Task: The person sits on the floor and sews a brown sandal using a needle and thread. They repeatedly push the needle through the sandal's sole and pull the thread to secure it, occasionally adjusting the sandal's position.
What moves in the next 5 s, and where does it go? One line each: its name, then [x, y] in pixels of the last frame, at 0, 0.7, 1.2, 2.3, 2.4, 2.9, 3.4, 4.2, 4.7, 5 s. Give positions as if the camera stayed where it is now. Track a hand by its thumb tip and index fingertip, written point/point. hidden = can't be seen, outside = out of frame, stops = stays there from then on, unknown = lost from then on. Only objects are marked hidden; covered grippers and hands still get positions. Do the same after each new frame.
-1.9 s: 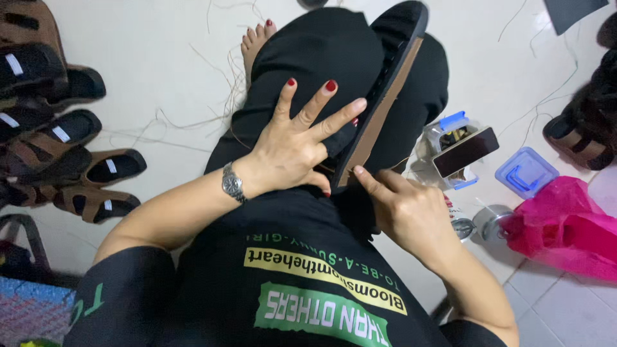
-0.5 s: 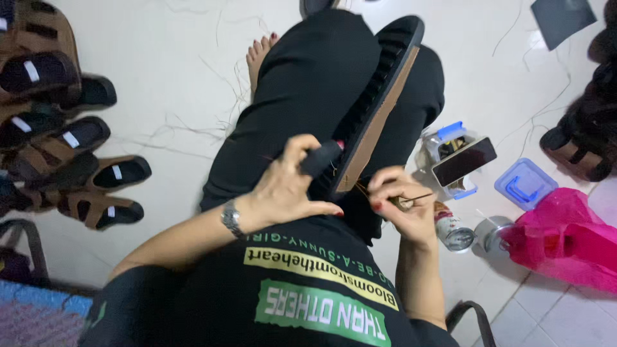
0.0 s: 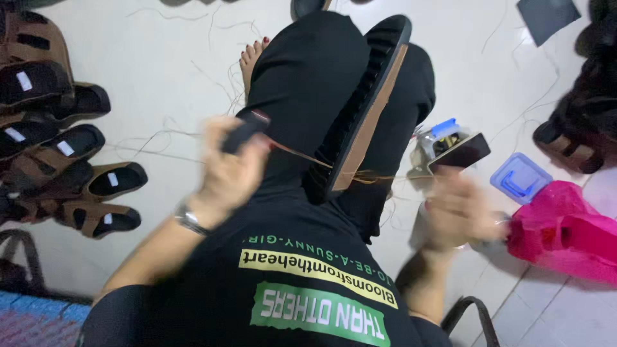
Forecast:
stitching awl needle: [407, 188] [414, 168] [371, 175] [359, 176] [358, 176] [345, 165] [396, 188] hidden hidden [416, 157]
brown sewing thread: [337, 171] [329, 166] [307, 169] [319, 173] [325, 178] [343, 177] [359, 176] [336, 161] [324, 187] [373, 163]
left hand: [255, 138]/[234, 121] [328, 181]/[303, 173] [206, 118]/[167, 87] [325, 195]/[303, 160] [319, 192]/[303, 185] [340, 198]/[316, 171] [330, 201]/[315, 151] [231, 127]/[215, 111] [318, 215]/[324, 210] [317, 203]/[292, 205]
right hand: [459, 176]/[456, 168] [395, 165]/[391, 169] [396, 193]/[384, 168] [361, 187]/[356, 168] [367, 196]/[369, 179] [368, 184]/[357, 168] [366, 182]/[369, 170] [467, 175]/[473, 167] [377, 202]/[374, 200] [398, 139]/[395, 149]

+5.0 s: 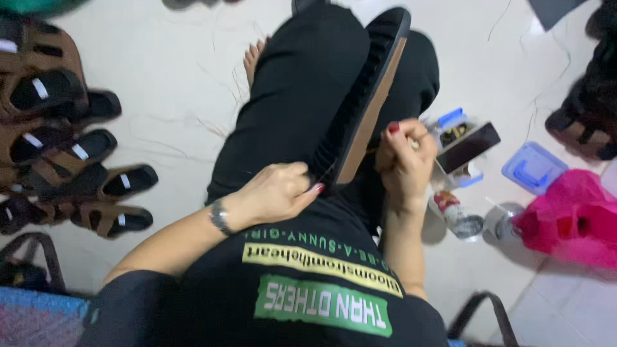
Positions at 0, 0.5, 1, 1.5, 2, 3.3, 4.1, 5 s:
brown sandal with black sole: [366, 100] [378, 82] [345, 130] [345, 130] [345, 130] [340, 147] [350, 137] [352, 140]
stitching awl needle: [415, 144] [362, 137] [372, 160] [382, 182] [377, 175] hidden [342, 178] [380, 197]
brown sewing thread: [371, 150] [355, 156] [340, 160] [343, 176] [341, 174] [368, 174] [368, 169] [354, 189]
left hand: [317, 192]/[292, 195] [345, 194]/[319, 169] [209, 138]/[203, 141] [312, 193]/[314, 199] [310, 203]/[290, 206] [321, 214]/[306, 166] [321, 191]/[321, 172] [330, 207]/[327, 154]
right hand: [396, 126]/[393, 136] [340, 131]/[377, 120] [410, 153]/[421, 148] [356, 183]/[358, 187] [351, 169]/[351, 179] [360, 200]/[340, 174] [359, 191]/[350, 180] [360, 209]/[360, 191]

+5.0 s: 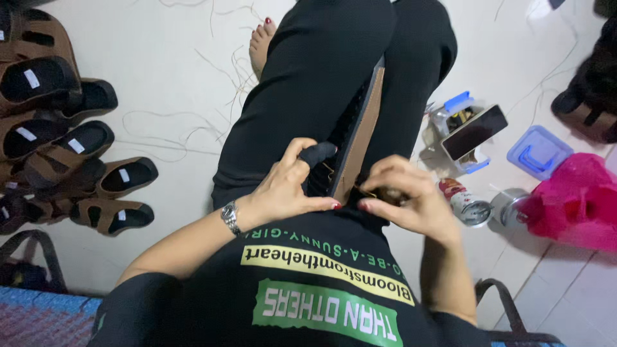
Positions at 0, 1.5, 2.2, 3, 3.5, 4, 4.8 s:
stitching awl needle: [388, 195] hidden hidden [348, 174] [348, 171] [348, 169] [389, 211]
brown sewing thread: [360, 188] [350, 174] [357, 171] [373, 167] [373, 167] [363, 162] [355, 184]
left hand: [333, 204]/[329, 148] [309, 202]/[289, 198] [248, 174]/[233, 185] [319, 207]/[299, 158] [321, 203]/[296, 168] [327, 190]/[328, 170] [330, 208]/[327, 152]
right hand: [366, 208]/[365, 188] [437, 204]/[448, 162] [441, 151]/[458, 136] [380, 194]/[351, 168] [367, 194]/[347, 173] [366, 185]/[359, 173] [384, 222]/[382, 218]

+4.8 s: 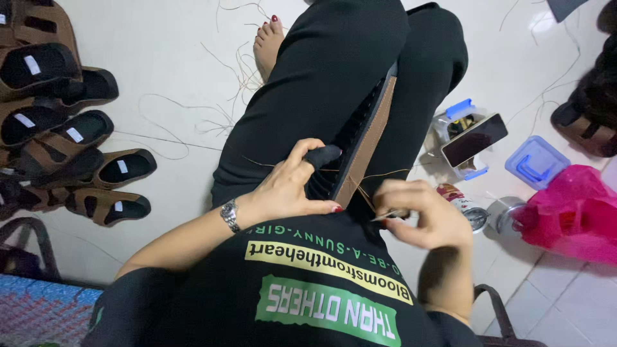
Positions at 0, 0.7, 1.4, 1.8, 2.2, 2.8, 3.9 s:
stitching awl needle: [392, 214] [411, 186] [429, 158] [357, 175] [356, 172] [355, 171] [408, 206]
brown sewing thread: [360, 186] [358, 168] [370, 172] [378, 169] [378, 169] [378, 171] [367, 182]
left hand: [334, 210]/[332, 154] [285, 155]/[285, 131] [286, 200]/[261, 203] [320, 199]/[294, 163] [327, 207]/[307, 156] [323, 187]/[305, 174] [330, 197]/[325, 146]
right hand: [387, 225]/[385, 221] [462, 201]/[473, 163] [404, 154]/[411, 150] [382, 191]/[361, 170] [386, 195]/[360, 167] [370, 192]/[358, 174] [392, 212]/[382, 208]

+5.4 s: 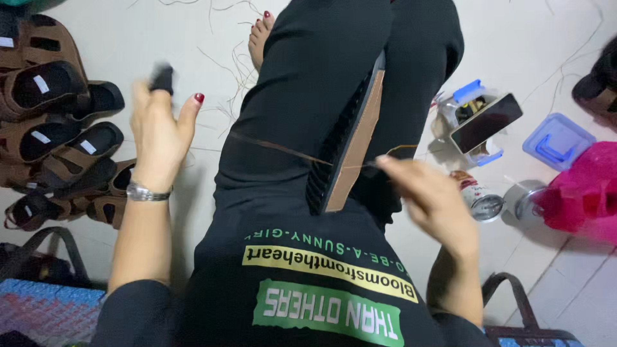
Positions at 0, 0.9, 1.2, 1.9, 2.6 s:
brown sandal with black sole: [353, 137] [354, 144] [356, 143] [359, 138] [345, 124]
stitching awl needle: [372, 164] [352, 168] [349, 170] [356, 171] [382, 193]
brown sewing thread: [313, 159] [376, 167] [376, 167] [373, 166] [347, 174]
left hand: [217, 111]/[200, 111] [325, 203]/[309, 153] [323, 201]/[294, 170] [318, 174]/[317, 159] [335, 206]/[309, 170]
right hand: [405, 182]/[383, 158] [382, 198]/[353, 162] [369, 191]/[350, 169] [369, 185]/[364, 174] [356, 194]/[358, 182]

